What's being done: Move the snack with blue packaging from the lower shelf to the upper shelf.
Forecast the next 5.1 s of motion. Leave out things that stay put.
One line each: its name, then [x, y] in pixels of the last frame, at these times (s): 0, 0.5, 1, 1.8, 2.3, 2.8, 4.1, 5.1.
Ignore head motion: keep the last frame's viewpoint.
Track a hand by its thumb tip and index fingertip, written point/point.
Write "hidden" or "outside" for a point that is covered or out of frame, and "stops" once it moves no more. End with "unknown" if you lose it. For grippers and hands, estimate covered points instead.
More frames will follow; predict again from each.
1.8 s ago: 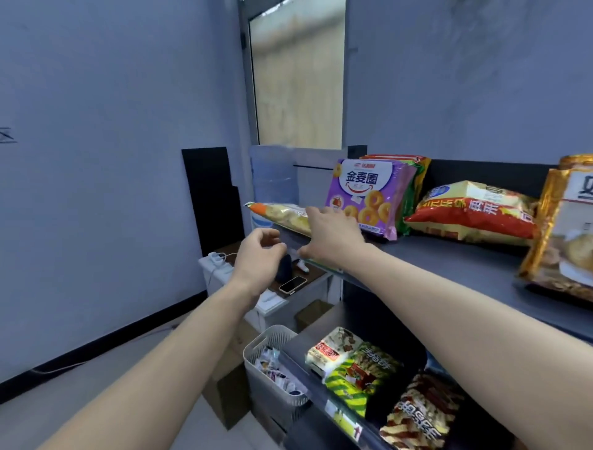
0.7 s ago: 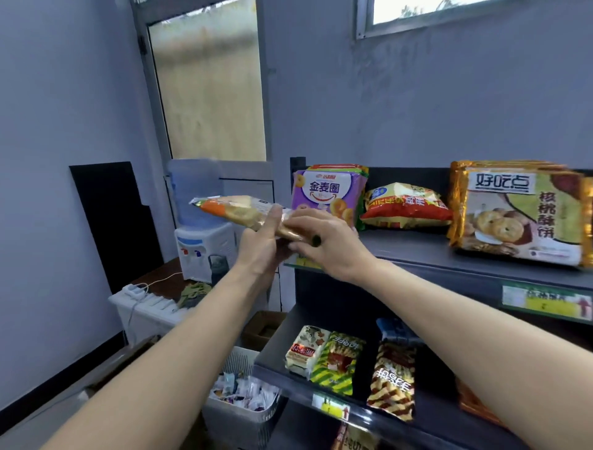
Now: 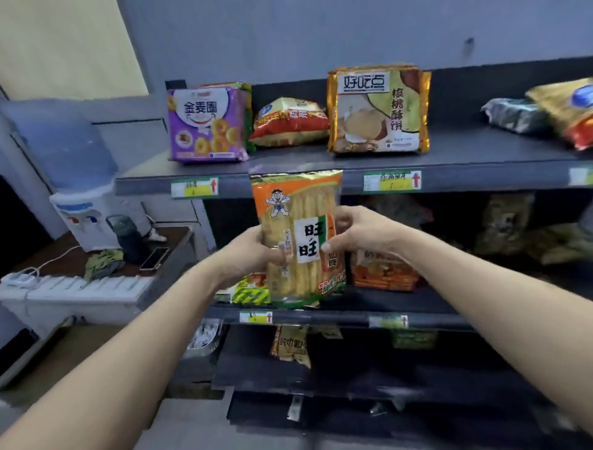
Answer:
orange Want Want rice cracker pack: [300, 238] [557, 270] [561, 235] [508, 234] [505, 232] [513, 229] [520, 240] [520, 240]
teal bear biscuit pack: hidden hidden [508, 291] [508, 291] [508, 291] [508, 291] [505, 290] [577, 272]
left hand: [291, 261]/[298, 244] [552, 286]/[545, 272] [553, 244]/[540, 236] [499, 236]/[489, 233] [502, 236]/[486, 235] [507, 235]/[485, 231] [517, 289]/[501, 293] [590, 264]/[570, 256]
right hand: [322, 250]/[317, 230] [592, 289]/[584, 267] [588, 242]/[587, 230] [528, 239]/[523, 235] [524, 243]/[527, 237] [540, 244]/[538, 239] [528, 276]/[527, 266] outside

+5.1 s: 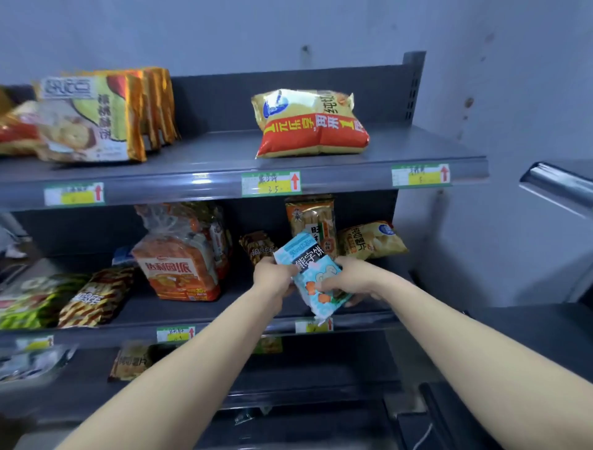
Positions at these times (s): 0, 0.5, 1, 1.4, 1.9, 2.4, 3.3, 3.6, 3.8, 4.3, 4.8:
teal bear biscuit pack: [313, 276] [346, 249] [361, 174] [323, 79] [218, 60] [269, 77] [261, 69] [272, 67] [280, 94] stops
teal bear biscuit pack: hidden hidden hidden hidden hidden [285, 125] [264, 125] [205, 118] stops
red and yellow potato chip bag: [309, 123] [309, 123] [309, 123] [309, 123] [309, 123] [309, 123] [362, 114] [368, 114] [368, 114] [384, 115] [387, 117]
left hand: [297, 270]/[291, 262] [339, 243]/[322, 230] [357, 188]/[346, 156] [310, 103]/[299, 58] [205, 70]/[192, 51] [260, 89]/[259, 78] [251, 76]/[249, 68] [264, 79]/[260, 67] [272, 107]/[272, 95] [273, 114]/[273, 93] [271, 114]/[269, 98]
right hand: [316, 287]/[323, 278] [346, 266]/[354, 251] [356, 200]/[366, 178] [314, 108]/[329, 91] [219, 96]/[228, 83] [272, 102]/[273, 95] [265, 96]/[264, 90] [275, 91]/[278, 82] [284, 115]/[283, 111] [283, 115]/[289, 108] [284, 113]/[291, 103]

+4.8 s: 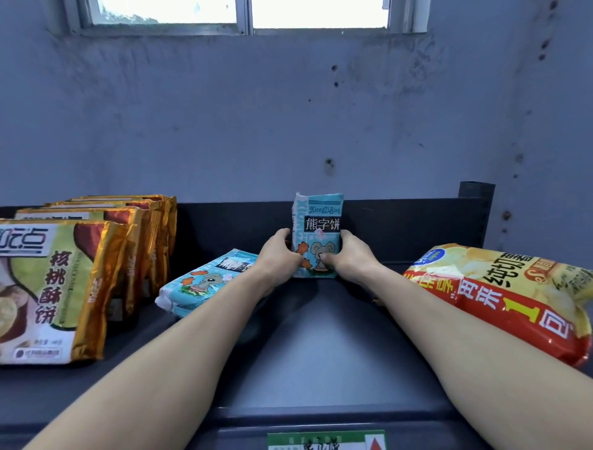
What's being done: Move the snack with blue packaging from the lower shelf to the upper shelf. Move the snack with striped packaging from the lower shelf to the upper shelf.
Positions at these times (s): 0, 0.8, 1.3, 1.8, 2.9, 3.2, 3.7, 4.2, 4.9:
teal bear biscuit pack: [209, 282] [209, 282] [229, 283] [325, 250] [316, 250] [315, 246] [315, 246] [315, 246] hidden
left hand: [305, 258]/[302, 234] [210, 250]/[221, 246] [212, 281]/[205, 275] [312, 265]/[310, 250] [301, 282]/[305, 259] [355, 385]/[367, 352] outside outside outside
right hand: [322, 253]/[329, 238] [285, 247]/[282, 247] [241, 287]/[240, 287] [338, 273]/[329, 245] [342, 287]/[339, 250] [422, 368]/[404, 309] outside outside outside

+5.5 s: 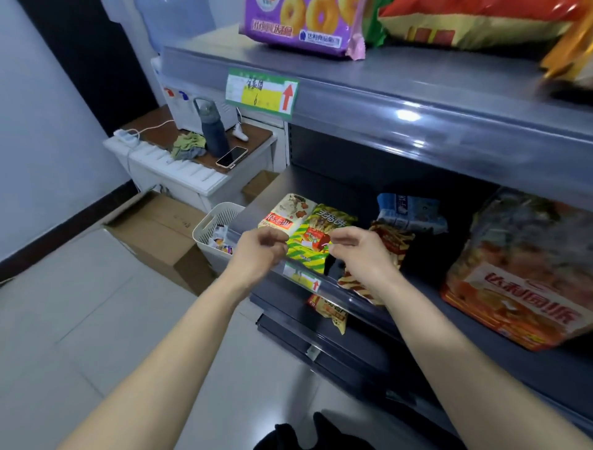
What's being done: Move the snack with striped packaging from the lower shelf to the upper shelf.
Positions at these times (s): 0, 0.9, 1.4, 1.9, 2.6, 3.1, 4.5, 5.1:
cream bear biscuit pack: [287, 214] [283, 218] [275, 214] [268, 211] [255, 204] [304, 263] hidden hidden
left hand: [281, 249]/[288, 243] [266, 222]/[269, 220] [248, 199]/[249, 195] [249, 209]/[239, 187] [245, 207]/[250, 198] [290, 258]/[294, 243] unknown
right hand: [329, 245]/[325, 232] [288, 222]/[297, 216] [295, 211]/[302, 207] [289, 218]/[301, 193] [261, 209]/[266, 202] [322, 268]/[312, 262] unknown

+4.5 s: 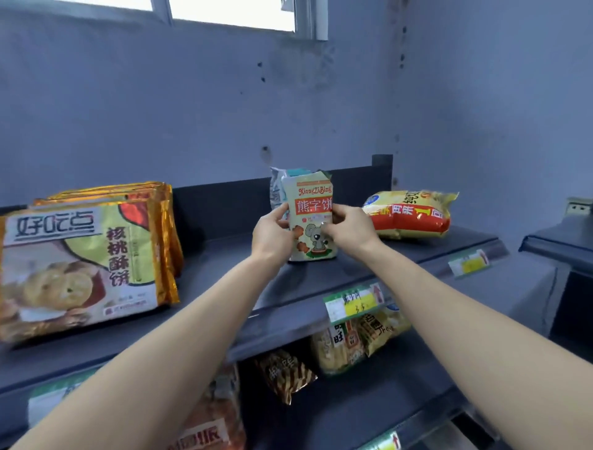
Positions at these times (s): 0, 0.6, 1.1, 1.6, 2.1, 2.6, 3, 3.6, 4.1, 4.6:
cream bear biscuit pack: [309, 215] [318, 211] [350, 235] stops
blue bear biscuit pack: [93, 427] [93, 427] [93, 427] [93, 427] [93, 427] [93, 427] [86, 429] [32, 448] outside outside
left hand: [298, 232]/[294, 201] [300, 230]/[290, 211] [241, 304]/[248, 282] outside outside outside outside outside outside outside
right hand: [323, 228]/[315, 218] [334, 218]/[331, 201] [265, 357]/[250, 367] outside outside outside [88, 427]/[111, 408] [37, 447]/[59, 442] outside outside

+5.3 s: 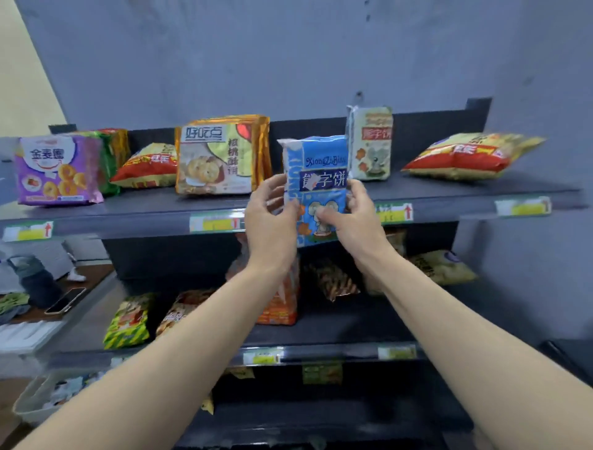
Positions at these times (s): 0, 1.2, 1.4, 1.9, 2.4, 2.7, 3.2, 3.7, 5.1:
blue bear biscuit pack: [317, 190] [374, 150] stops
red and gold striped finger biscuit pack: [334, 278] [334, 278] [334, 278] [334, 278] [334, 278] [328, 277] [327, 281] [333, 306] [426, 291]
left hand: [295, 199]/[292, 176] [349, 153]/[346, 139] [352, 163]/[353, 152] [301, 261]/[308, 253] [313, 281]/[315, 277] [324, 284]/[327, 280] [335, 289]/[330, 286] [345, 300]/[350, 297] [406, 297]/[392, 294]
right hand: [314, 210]/[327, 185] [390, 152]/[396, 137] [389, 159]/[389, 144] [341, 257]/[330, 249] [336, 278]/[332, 273] [349, 282]/[350, 275] [336, 283]/[336, 279] [353, 301]/[354, 302] [421, 289]/[422, 291]

